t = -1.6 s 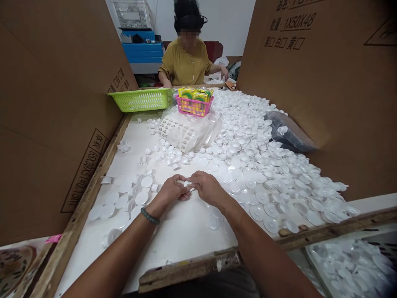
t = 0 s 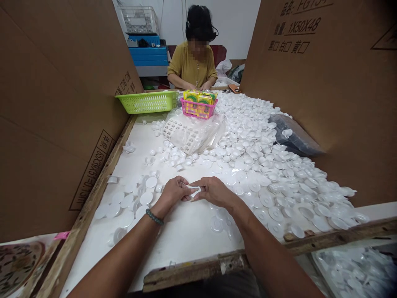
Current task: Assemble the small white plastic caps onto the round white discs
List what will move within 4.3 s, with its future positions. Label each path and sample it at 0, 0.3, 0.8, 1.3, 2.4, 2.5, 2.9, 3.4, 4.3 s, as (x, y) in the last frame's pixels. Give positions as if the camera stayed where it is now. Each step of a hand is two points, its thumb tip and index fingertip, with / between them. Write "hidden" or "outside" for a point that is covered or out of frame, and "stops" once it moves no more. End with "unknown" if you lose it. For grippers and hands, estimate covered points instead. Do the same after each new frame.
left hand: (199, 189)/(188, 185) (200, 190)/(189, 186) (196, 184)/(193, 186) (196, 187)/(193, 188) (150, 160)/(141, 156) (154, 160)/(147, 156) (184, 168)/(179, 168) (186, 190)/(181, 182) (179, 195)/(177, 188)
right hand: (194, 198)/(191, 193) (193, 197)/(192, 188) (197, 191)/(192, 185) (195, 192)/(192, 188) (207, 174)/(207, 178) (207, 174)/(207, 178) (200, 181)/(200, 183) (201, 189)/(205, 184) (194, 198)/(192, 200)

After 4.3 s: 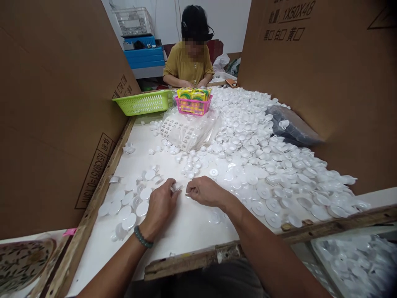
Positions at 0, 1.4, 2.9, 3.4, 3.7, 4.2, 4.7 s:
round white plastic disc with cap: (177, 187) (185, 189) (185, 189) (182, 191) (182, 191) (185, 188) (189, 187)
left hand: (176, 190)/(175, 184) (181, 186)/(184, 186) (186, 194)/(183, 186) (186, 192)/(183, 186) (183, 196)/(183, 186) (188, 191)/(185, 186) (187, 184)/(185, 186)
right hand: (191, 193)/(190, 195) (197, 180)/(198, 186) (190, 183)/(194, 189) (192, 188)/(190, 196) (190, 191)/(188, 198) (186, 182)/(186, 187) (191, 188)/(188, 189)

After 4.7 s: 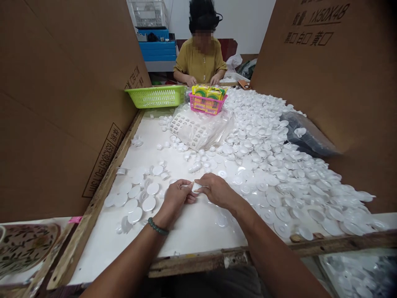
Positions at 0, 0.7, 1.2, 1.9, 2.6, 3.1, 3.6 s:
round white plastic disc with cap: (197, 187) (198, 189) (200, 190) (199, 191) (187, 197) hidden hidden
left hand: (195, 183)/(193, 186) (197, 186)/(191, 188) (201, 186)/(193, 191) (201, 186)/(194, 190) (185, 190)/(180, 195) (179, 173)/(176, 170) (191, 186)/(189, 187)
right hand: (199, 188)/(196, 189) (196, 194)/(201, 188) (201, 197)/(201, 189) (201, 194)/(203, 191) (196, 189)/(198, 190) (211, 171)/(207, 175) (208, 204)/(210, 195)

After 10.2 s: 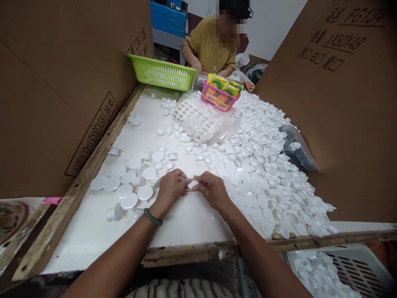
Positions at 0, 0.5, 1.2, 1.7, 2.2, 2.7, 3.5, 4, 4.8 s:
left hand: (193, 179)/(187, 182) (192, 179)/(188, 183) (191, 179)/(187, 183) (190, 179)/(188, 177) (190, 179)/(188, 178) (194, 188)/(193, 172) (192, 183)/(193, 174) (187, 186)/(190, 170) (194, 178)/(187, 177)
right hand: (192, 186)/(193, 184) (193, 186)/(192, 180) (192, 185)/(192, 178) (211, 169)/(215, 170) (219, 172)/(218, 171) (200, 181)/(196, 181) (204, 181)/(199, 187) (199, 184)/(195, 191) (193, 186)/(192, 183)

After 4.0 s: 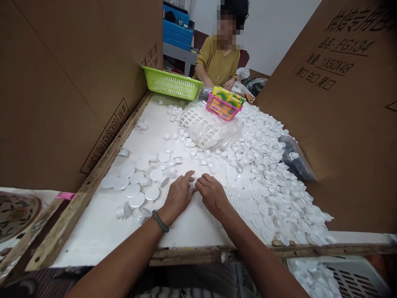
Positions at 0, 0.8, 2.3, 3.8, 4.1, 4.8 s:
left hand: (191, 189)/(195, 173) (199, 180)/(192, 180) (193, 178)/(194, 174) (203, 184)/(203, 176) (204, 180)/(200, 179) (204, 181)/(197, 180)
right hand: (203, 187)/(198, 193) (197, 189)/(196, 186) (214, 175)/(214, 172) (209, 178)/(205, 182) (206, 183)/(203, 175) (202, 188)/(201, 183)

